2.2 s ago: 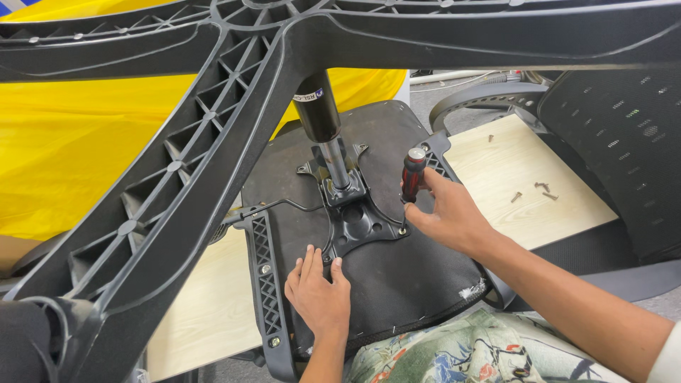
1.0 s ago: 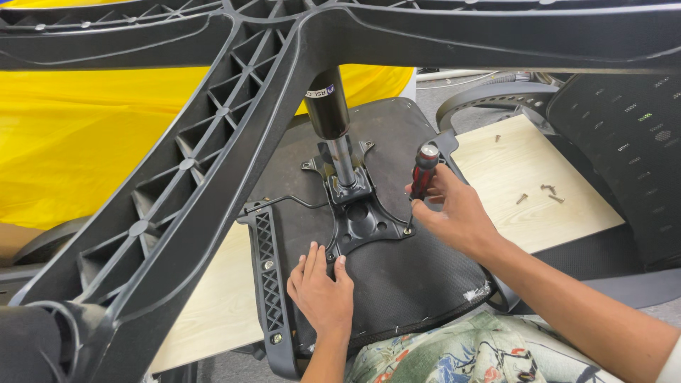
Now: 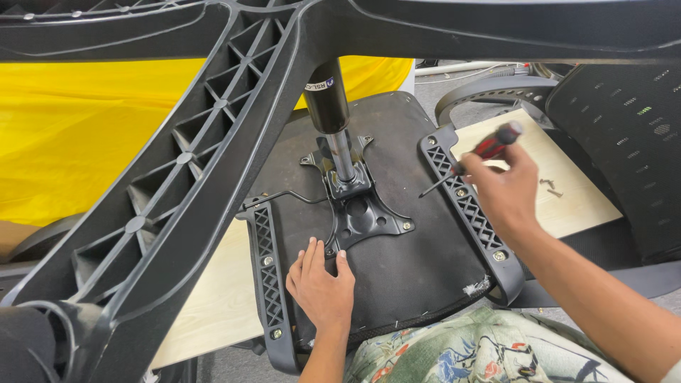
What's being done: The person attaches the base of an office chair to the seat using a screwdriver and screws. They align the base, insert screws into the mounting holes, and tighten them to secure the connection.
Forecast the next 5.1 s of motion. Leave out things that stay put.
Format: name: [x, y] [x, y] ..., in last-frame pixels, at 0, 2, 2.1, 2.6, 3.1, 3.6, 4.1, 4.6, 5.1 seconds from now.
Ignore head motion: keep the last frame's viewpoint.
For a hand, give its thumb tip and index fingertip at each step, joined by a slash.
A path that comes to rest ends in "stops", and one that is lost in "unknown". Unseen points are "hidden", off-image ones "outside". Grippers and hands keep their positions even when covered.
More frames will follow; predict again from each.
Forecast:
red and black screwdriver: [481, 152] [555, 203] [555, 201] [561, 194] [540, 218] [516, 239] [519, 238] [517, 224] [491, 203]
small metal screw: [544, 182] [544, 182] [544, 182] [544, 182] [528, 186] [501, 209] [496, 210] [493, 180] [425, 171]
right hand: [469, 160]/[478, 154] [571, 208]/[553, 202] [571, 206]/[554, 200] [577, 199]/[558, 194] [549, 221]/[537, 219] [527, 238]/[515, 241] [532, 237]/[517, 241] [534, 234]/[518, 237] [524, 209]/[505, 212]

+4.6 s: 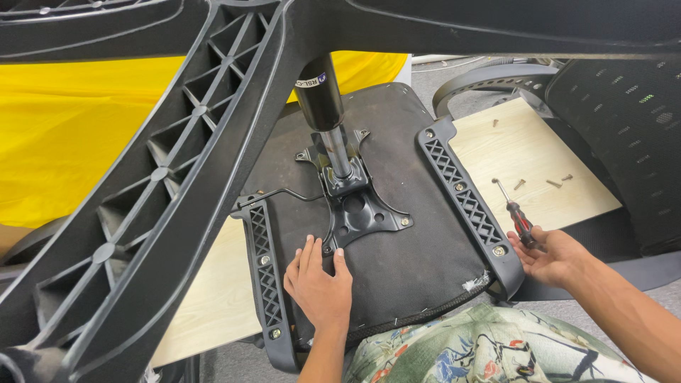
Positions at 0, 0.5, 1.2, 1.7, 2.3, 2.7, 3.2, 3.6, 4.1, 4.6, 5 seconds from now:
red and black screwdriver: [518, 219] [492, 200] [495, 192] [488, 185] [468, 210] [400, 180] [397, 196] [395, 195] [357, 227] [342, 239] [343, 241]
small metal screw: [495, 181] [423, 176] [418, 211] [418, 211] [418, 211] hidden hidden hidden hidden hidden hidden
right hand: [535, 230]/[519, 233] [526, 205]/[506, 209] [541, 171]/[531, 187] [535, 162]/[518, 177] [450, 156]/[455, 174] [392, 199]/[399, 192] [392, 201]/[398, 195] [390, 208]/[399, 204] [349, 242]/[358, 234] [337, 249]/[343, 239] [339, 249]/[341, 238]

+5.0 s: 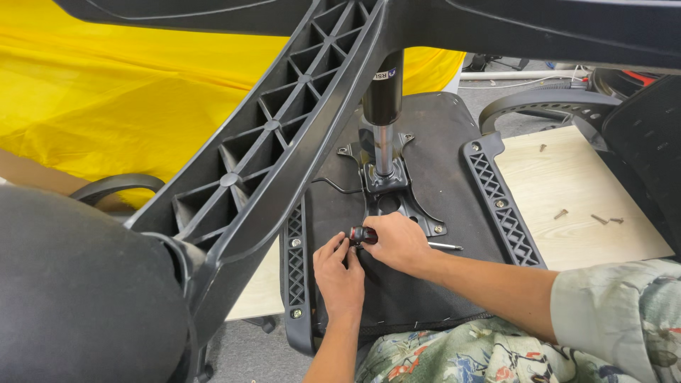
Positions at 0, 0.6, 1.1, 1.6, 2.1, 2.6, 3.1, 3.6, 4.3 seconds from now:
red and black screwdriver: [369, 236] [369, 235] [364, 248] [369, 252] [379, 236] [387, 231] [386, 231] [384, 197] [383, 187]
left hand: [351, 250]/[347, 238] [351, 251]/[349, 239] [353, 252]/[353, 244] [356, 253]/[354, 244] [357, 250]/[348, 240] [354, 249]/[348, 240] [353, 249]/[348, 240] [366, 254]/[351, 237] [360, 248]/[353, 237]
right hand: [364, 244]/[367, 233] [364, 242]/[368, 233] [363, 254]/[365, 244] [363, 257]/[368, 251] [370, 242]/[374, 234] [373, 244]/[389, 236] [372, 243]/[385, 236] [371, 205]/[381, 198] [377, 180]/[378, 174]

